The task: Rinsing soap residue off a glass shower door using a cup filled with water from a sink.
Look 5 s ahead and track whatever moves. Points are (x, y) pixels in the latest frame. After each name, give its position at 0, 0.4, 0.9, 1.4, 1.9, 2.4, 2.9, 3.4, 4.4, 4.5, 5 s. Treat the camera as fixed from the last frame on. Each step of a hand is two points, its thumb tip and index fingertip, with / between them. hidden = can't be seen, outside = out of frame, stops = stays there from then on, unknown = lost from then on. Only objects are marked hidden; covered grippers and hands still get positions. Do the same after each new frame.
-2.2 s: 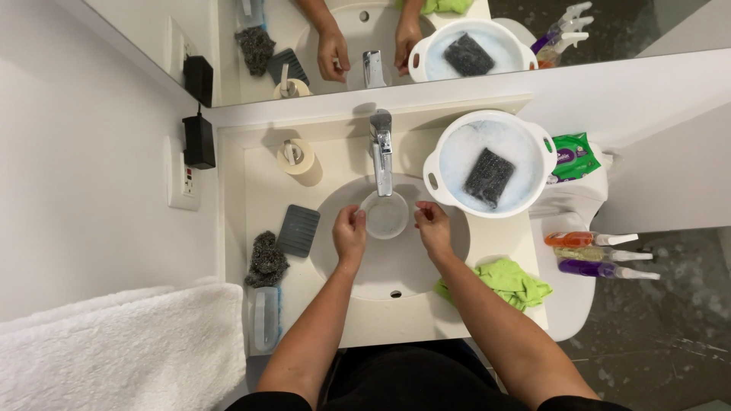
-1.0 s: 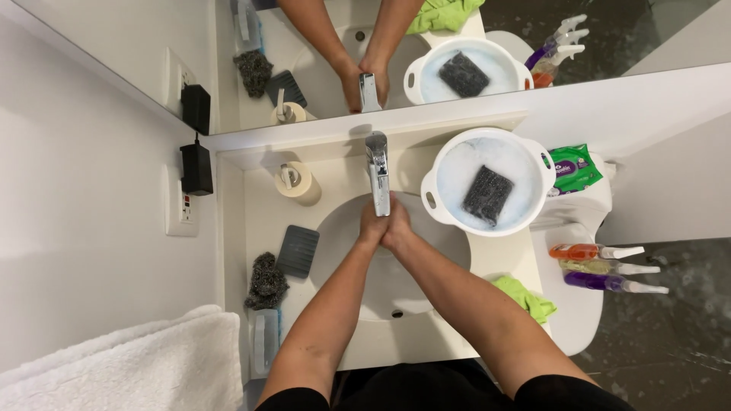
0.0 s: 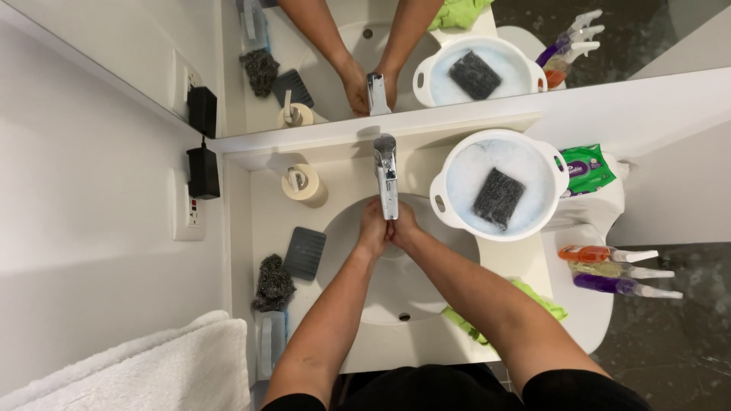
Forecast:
white plastic cup: (391, 243) (391, 243) (391, 243) (391, 243) (391, 243) (391, 243) (391, 243) (391, 243) (384, 221) stops
left hand: (383, 199)/(388, 199) (385, 201)/(390, 204) (400, 197)/(398, 200) (400, 216)/(387, 199) (406, 215)/(401, 200) (408, 217)/(403, 203) (404, 199)/(406, 208) (400, 195)/(397, 199) (372, 233)/(363, 227) stops
right hand: (384, 199)/(373, 204) (385, 199)/(376, 204) (397, 196)/(382, 198) (377, 199)/(371, 199) (393, 185)/(374, 187) (396, 187)/(375, 188) (404, 198)/(385, 201) (400, 194)/(383, 197) (404, 228)/(404, 221) stops

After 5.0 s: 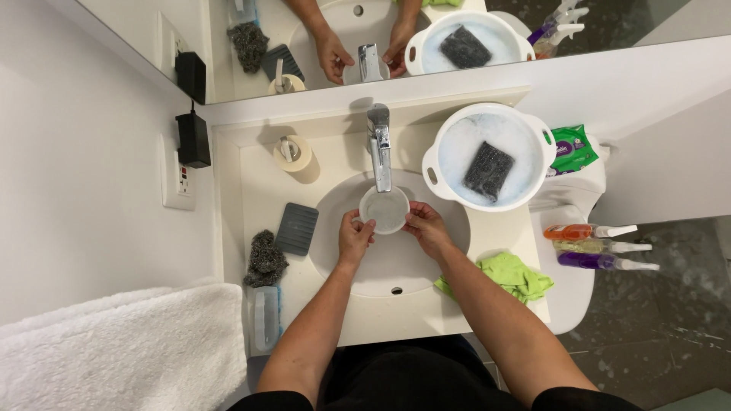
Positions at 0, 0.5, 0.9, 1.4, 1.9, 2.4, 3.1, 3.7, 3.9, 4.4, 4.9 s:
white plastic cup: (384, 210) (384, 210) (384, 209) (384, 210) (384, 211) (383, 211) (377, 215) (437, 331) (539, 399) outside outside
chrome faucet lever: (380, 129) (380, 129) (380, 129) (380, 129) (380, 129) (386, 131) (316, 76) stops
left hand: (374, 220)/(365, 213) (374, 220)/(364, 212) (374, 219)/(364, 211) (373, 220)/(364, 212) (373, 219)/(364, 211) (374, 221)/(361, 212) (361, 224)/(353, 207) (386, 299)/(384, 271) (446, 334)/(447, 303) outside outside
right hand: (406, 213)/(405, 205) (405, 213)/(405, 205) (404, 211)/(404, 205) (404, 213)/(404, 205) (405, 219)/(406, 206) (395, 135)/(390, 141) (394, 149)/(396, 147) (422, 337)/(427, 277) (464, 370)/(497, 313) outside outside

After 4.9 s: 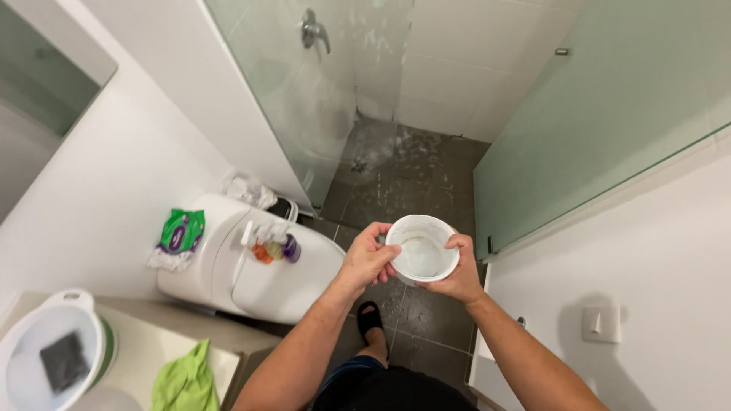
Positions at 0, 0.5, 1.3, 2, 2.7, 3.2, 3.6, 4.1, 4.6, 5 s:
white plastic cup: (421, 250) (466, 138) (453, 7) (367, 6) outside outside outside outside outside outside
left hand: (398, 246)/(397, 234) (442, 130)/(443, 126) (442, 20)/(428, 19) (386, 28)/(357, 32) (384, 75)/(366, 84) (371, 69)/(357, 78) (367, 60)/(353, 68) (368, 44)/(352, 53) (364, 47)/(350, 56) (358, 41)/(343, 49)
right hand: (418, 284)/(447, 244) (457, 162)/(490, 132) (459, 32)/outside (387, 10)/outside outside outside outside outside outside outside

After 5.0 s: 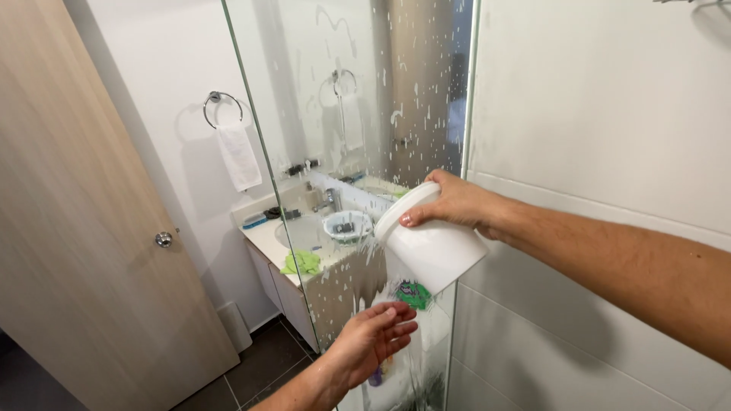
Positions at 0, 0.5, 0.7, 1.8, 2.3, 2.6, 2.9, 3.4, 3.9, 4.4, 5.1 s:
white plastic cup: (431, 237) (453, 191) (466, 174) (423, 117) (421, 115) (478, 121) (483, 164) (445, 258) (434, 290) (474, 279) (447, 310)
left hand: (391, 308)/(407, 309) (423, 243)/(434, 239) (430, 234)/(439, 232) (410, 235)/(413, 240) (413, 258)/(415, 264) (420, 279)/(425, 283) (414, 324)/(421, 325) (408, 373)/(418, 375) (405, 410)/outside outside outside
right hand: (406, 222)/(421, 190) (427, 173)/(444, 147) (438, 156)/(456, 130) (388, 91)/(401, 71) (385, 92)/(399, 72) (442, 115)/(462, 76) (449, 162)/(466, 119) (413, 254)/(432, 211) (398, 289)/(423, 244) (444, 284)/(463, 237) (416, 316)/(437, 272)

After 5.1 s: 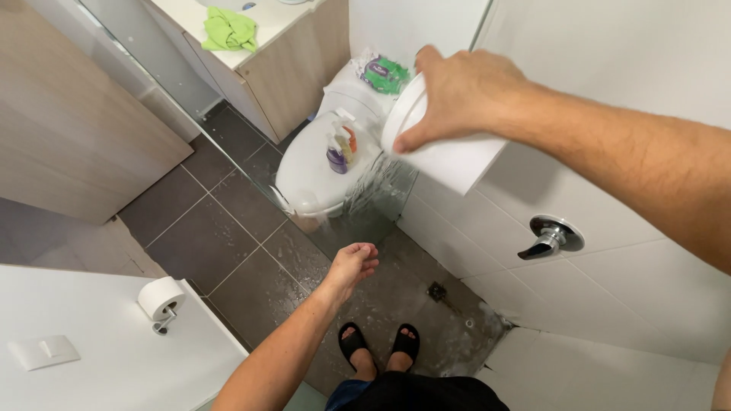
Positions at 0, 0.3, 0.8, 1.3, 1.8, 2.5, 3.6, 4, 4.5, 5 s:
white plastic cup: (448, 139) (470, 127) (405, 201) (335, 283) (233, 261) (86, 181) (9, 26) outside outside outside
left hand: (367, 246)/(376, 248) (364, 249)/(372, 250) (353, 254)/(361, 253) (305, 281)/(311, 276) (189, 267)/(209, 255) (64, 187)/(76, 180) outside/(11, 34) outside outside outside
right hand: (404, 153)/(434, 75) (435, 139)/(465, 66) (401, 225)/(421, 171) (342, 321)/(349, 267) (237, 298)/(247, 248) (87, 212)/(100, 172) (4, 46)/(10, 3) outside outside outside

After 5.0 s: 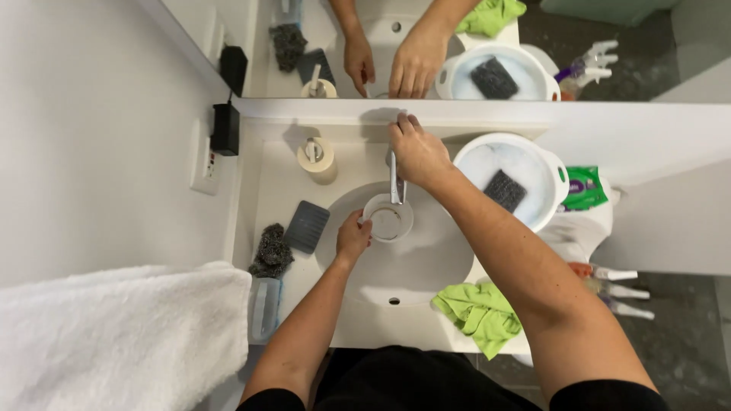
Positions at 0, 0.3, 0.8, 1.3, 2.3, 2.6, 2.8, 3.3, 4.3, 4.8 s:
white plastic cup: (387, 218) (387, 220) (391, 222) (389, 245) (389, 245) (389, 245) (389, 245) (388, 227) stops
left hand: (370, 220)/(367, 211) (371, 220)/(368, 211) (373, 222)/(367, 217) (392, 215)/(397, 215) (393, 213)/(391, 217) (391, 211)/(391, 221) (388, 228)/(382, 230) (375, 233)/(369, 221) stops
right hand: (404, 166)/(397, 126) (402, 164)/(390, 124) (395, 171)/(394, 122) (392, 209)/(382, 211) (394, 209)/(369, 219) (387, 215)/(367, 224) (399, 226)/(394, 223) (405, 232)/(406, 222) (406, 229)/(405, 217) (408, 227)/(406, 216)

